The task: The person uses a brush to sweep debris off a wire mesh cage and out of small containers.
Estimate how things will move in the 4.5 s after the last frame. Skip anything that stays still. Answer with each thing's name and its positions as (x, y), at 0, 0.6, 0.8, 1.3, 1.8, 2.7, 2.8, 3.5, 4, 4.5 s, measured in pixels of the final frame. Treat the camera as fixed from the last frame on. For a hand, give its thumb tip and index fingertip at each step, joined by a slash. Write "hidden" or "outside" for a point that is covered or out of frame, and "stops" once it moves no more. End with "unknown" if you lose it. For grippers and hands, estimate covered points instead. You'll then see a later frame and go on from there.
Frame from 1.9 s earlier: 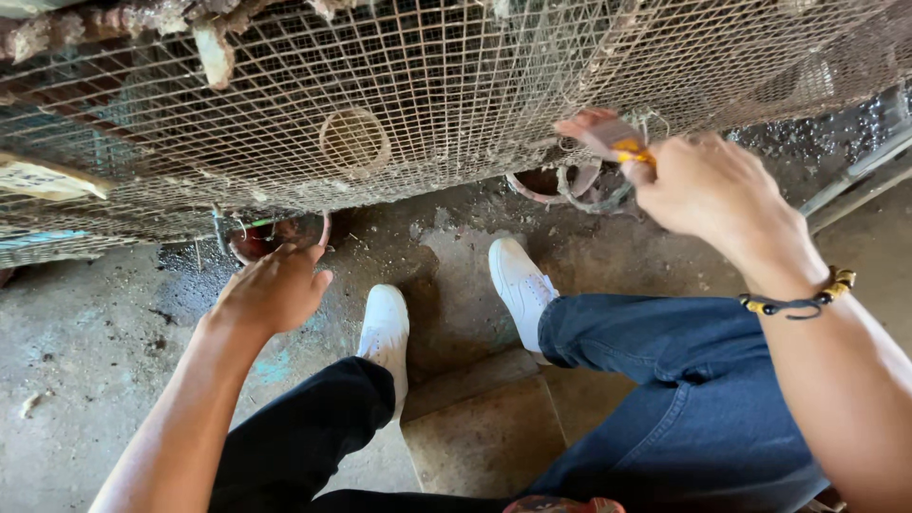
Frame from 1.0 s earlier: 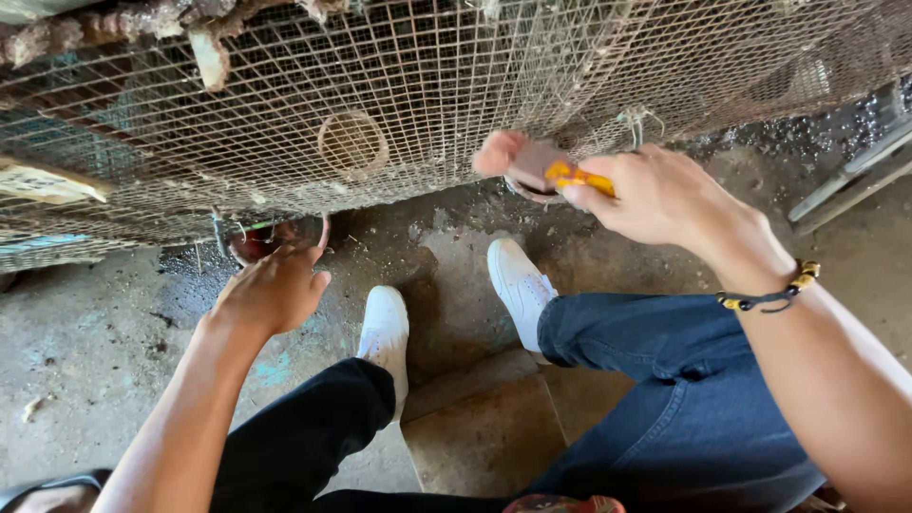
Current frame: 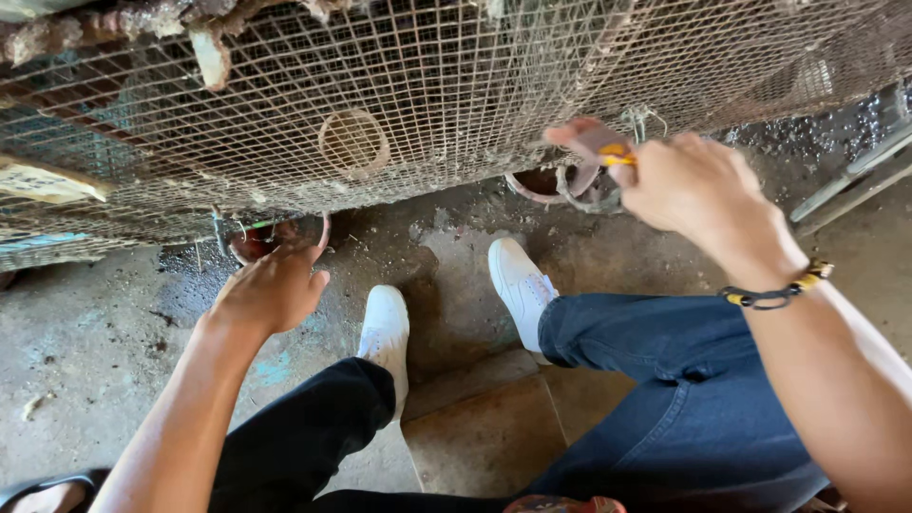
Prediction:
paintbrush with yellow and black handle: (614, 154) (582, 169) (617, 153) (538, 185) (531, 186) (514, 183) (536, 176) (679, 127) (616, 170) (577, 182)
left hand: (324, 267)/(320, 250) (333, 268)/(324, 247) (326, 269)/(322, 229) (325, 271)/(319, 253) (318, 273)/(316, 255) (324, 272)/(315, 258) (325, 271)/(315, 257) (318, 276)/(310, 254) (328, 275)/(320, 251) (329, 275)/(324, 256)
right hand: (629, 189)/(646, 201) (607, 220)/(626, 212) (624, 175)/(658, 207) (555, 205)/(565, 201) (549, 215)/(558, 201) (533, 206)/(539, 183) (553, 201)/(563, 192) (687, 152)/(705, 154) (621, 196)/(653, 197) (579, 187)/(578, 223)

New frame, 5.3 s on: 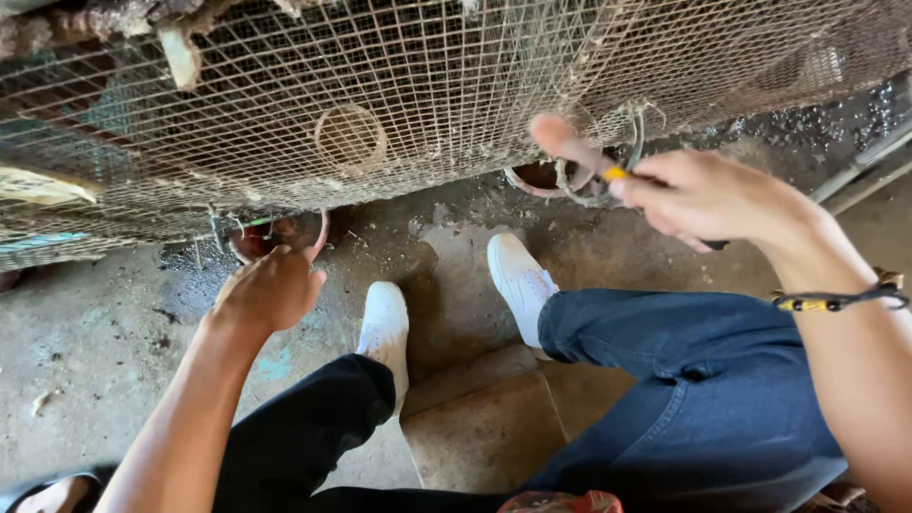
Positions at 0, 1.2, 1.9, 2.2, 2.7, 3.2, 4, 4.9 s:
paintbrush with yellow and black handle: (610, 171) (504, 220) (529, 197) (558, 208) (587, 202) (552, 197) (600, 189) (387, 208)
left hand: (322, 274)/(312, 257) (501, 229)/(512, 200) (537, 200)/(543, 156) (563, 201)/(576, 168) (581, 211)/(610, 166) (558, 193)/(567, 149) (613, 178)/(630, 145) (393, 198)/(384, 178)
right hand: (629, 198)/(640, 226) (546, 212)/(536, 238) (601, 67)/(601, 58) (600, 50)/(598, 65) (597, 55)/(597, 66) (596, 51)/(597, 66) stops

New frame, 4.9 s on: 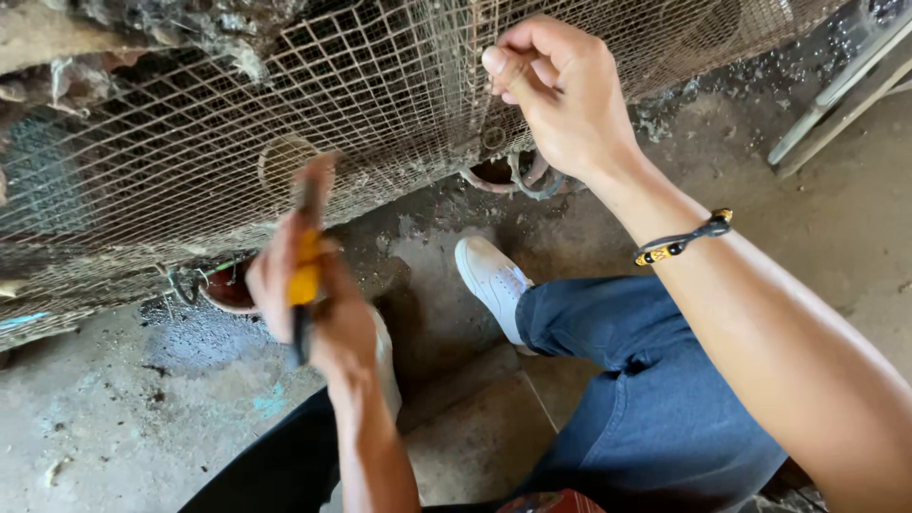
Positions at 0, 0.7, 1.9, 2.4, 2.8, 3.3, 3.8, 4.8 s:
paintbrush with yellow and black handle: (306, 254) (426, 214) (466, 205) (495, 212) (521, 224) (464, 223) (468, 221) (495, 213)
left hand: (317, 239)/(291, 227) (436, 210)/(415, 180) (477, 204)/(461, 167) (504, 221)/(503, 178) (527, 229)/(539, 190) (458, 200)/(459, 185) (465, 199)/(454, 190) (510, 213)/(505, 183)

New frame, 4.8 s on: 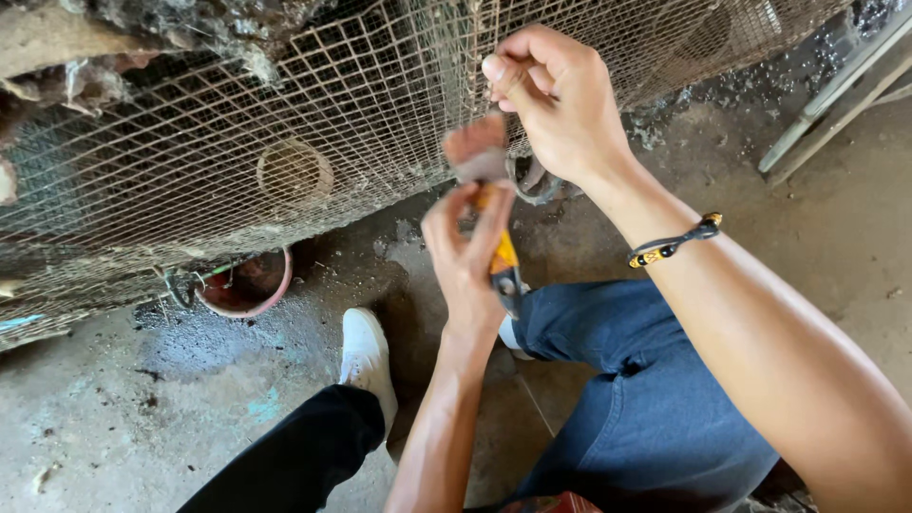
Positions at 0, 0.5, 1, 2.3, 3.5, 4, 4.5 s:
paintbrush with yellow and black handle: (492, 215) (454, 206) (460, 208) (515, 207) (494, 200) (510, 200) (502, 204)
left hand: (506, 216)/(501, 186) (466, 211)/(445, 184) (471, 201)/(455, 172) (533, 224)/(533, 176) (489, 183)/(485, 170) (517, 201)/(520, 169) (523, 211)/(507, 176)

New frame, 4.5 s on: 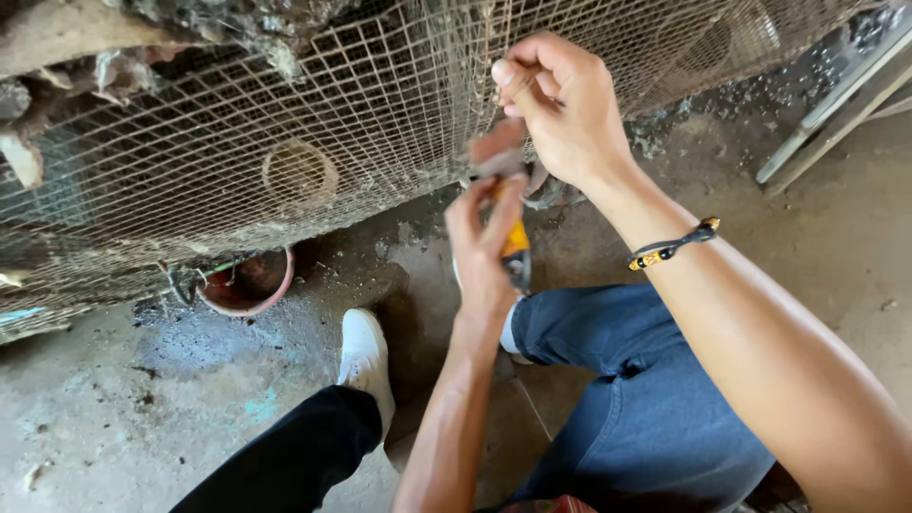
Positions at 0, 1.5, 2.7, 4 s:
paintbrush with yellow and black handle: (507, 208) (503, 211) (466, 212) (460, 216)
left hand: (527, 215)/(512, 180) (504, 218)/(508, 182) (471, 218)/(461, 185) (473, 221)/(458, 195)

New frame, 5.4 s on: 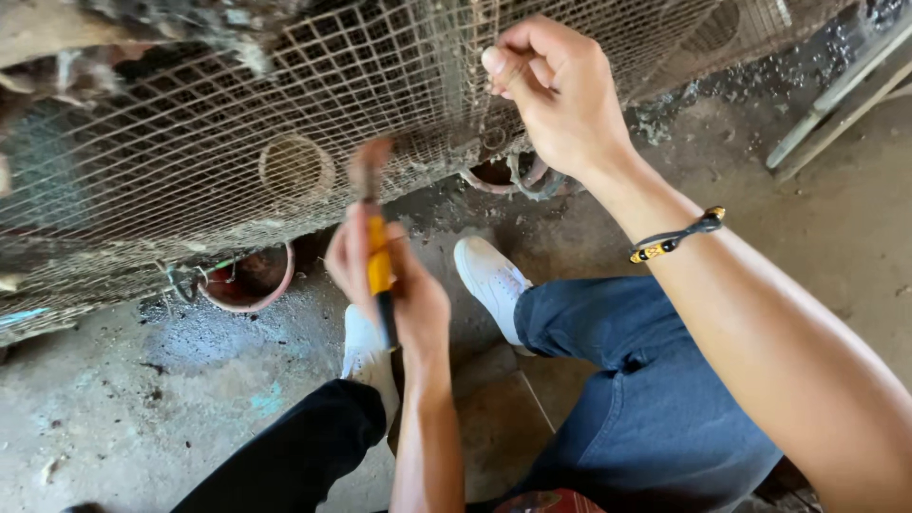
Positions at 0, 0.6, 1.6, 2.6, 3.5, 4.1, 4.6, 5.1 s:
paintbrush with yellow and black handle: (375, 238) (390, 229) (345, 245) (453, 224) (463, 207) (488, 218) (508, 219) (461, 204)
left hand: (388, 229)/(357, 210) (405, 234)/(380, 191) (328, 217)/(307, 218) (468, 220)/(450, 189) (466, 222)/(473, 188) (489, 232)/(501, 191) (511, 232)/(518, 192) (478, 200)/(448, 171)

